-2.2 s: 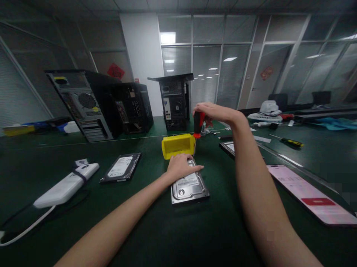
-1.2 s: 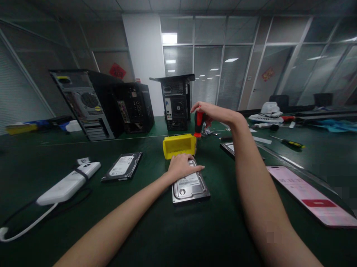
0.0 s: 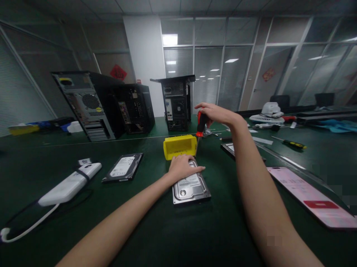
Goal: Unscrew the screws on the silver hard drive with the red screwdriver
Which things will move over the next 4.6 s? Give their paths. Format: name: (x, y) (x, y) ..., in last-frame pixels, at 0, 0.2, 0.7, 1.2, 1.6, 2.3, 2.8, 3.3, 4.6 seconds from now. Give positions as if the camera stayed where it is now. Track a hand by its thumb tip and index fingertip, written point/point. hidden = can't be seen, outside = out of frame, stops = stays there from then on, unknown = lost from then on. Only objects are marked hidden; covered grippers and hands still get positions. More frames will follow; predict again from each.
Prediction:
right hand: (201, 110)/(195, 110) (196, 111)/(194, 108) (196, 108)/(194, 116) (193, 110)/(192, 114) (193, 111)/(195, 117) (194, 109)/(192, 118) (196, 111)/(195, 117) (195, 109)/(199, 118) (195, 109)/(189, 108)

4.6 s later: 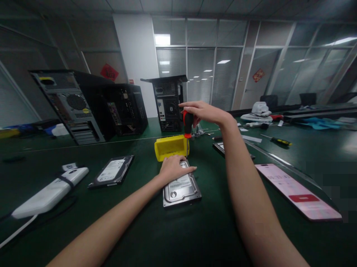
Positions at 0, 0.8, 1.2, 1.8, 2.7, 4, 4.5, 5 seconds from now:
right hand: (184, 109)/(178, 108) (178, 113)/(182, 118) (175, 112)/(180, 118) (184, 109)/(184, 116) (183, 110)/(187, 116) (184, 106)/(188, 117) (180, 110)/(185, 117) (184, 105)/(188, 117)

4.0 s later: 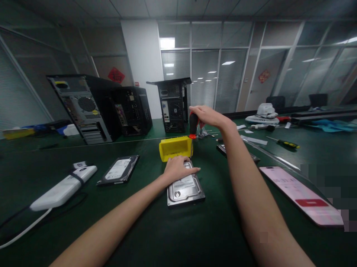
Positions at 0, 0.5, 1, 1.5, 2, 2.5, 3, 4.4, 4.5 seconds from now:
right hand: (189, 107)/(192, 118) (185, 112)/(189, 119) (188, 107)/(192, 118) (185, 111)/(189, 117) (188, 110)/(189, 119) (185, 112)/(184, 115) (187, 111)/(183, 116) (182, 115)/(190, 120) (181, 116)/(189, 120)

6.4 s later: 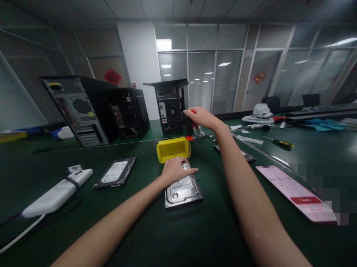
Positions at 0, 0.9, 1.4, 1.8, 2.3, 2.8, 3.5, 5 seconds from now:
right hand: (184, 112)/(189, 121) (177, 112)/(188, 121) (181, 112)/(189, 117) (190, 112)/(188, 118) (185, 112)/(185, 119) stops

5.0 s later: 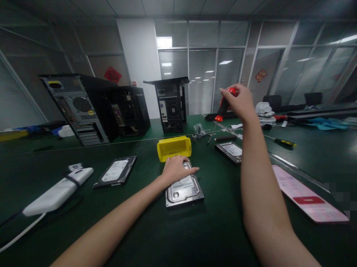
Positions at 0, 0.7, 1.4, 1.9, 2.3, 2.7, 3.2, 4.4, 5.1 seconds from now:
red and black screwdriver: hidden (212, 152) (211, 158) (210, 157) (217, 133) (199, 127) (197, 135) (193, 133) (191, 134)
left hand: (199, 168)/(190, 163) (190, 160)/(191, 161) (191, 159)/(189, 160) (190, 157)/(189, 162) (187, 154)/(189, 162) (187, 156)/(190, 163) stops

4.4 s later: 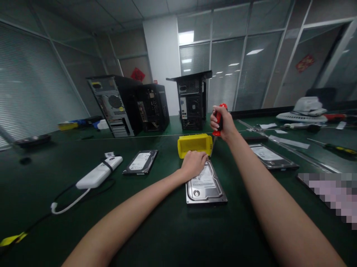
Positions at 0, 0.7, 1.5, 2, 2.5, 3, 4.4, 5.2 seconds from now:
right hand: (214, 106)/(215, 114) (211, 105)/(214, 114) (208, 107)/(211, 114) (206, 107)/(209, 115) (207, 107)/(210, 115) (207, 107)/(209, 115) (206, 108)/(205, 111) (205, 108)/(204, 107)

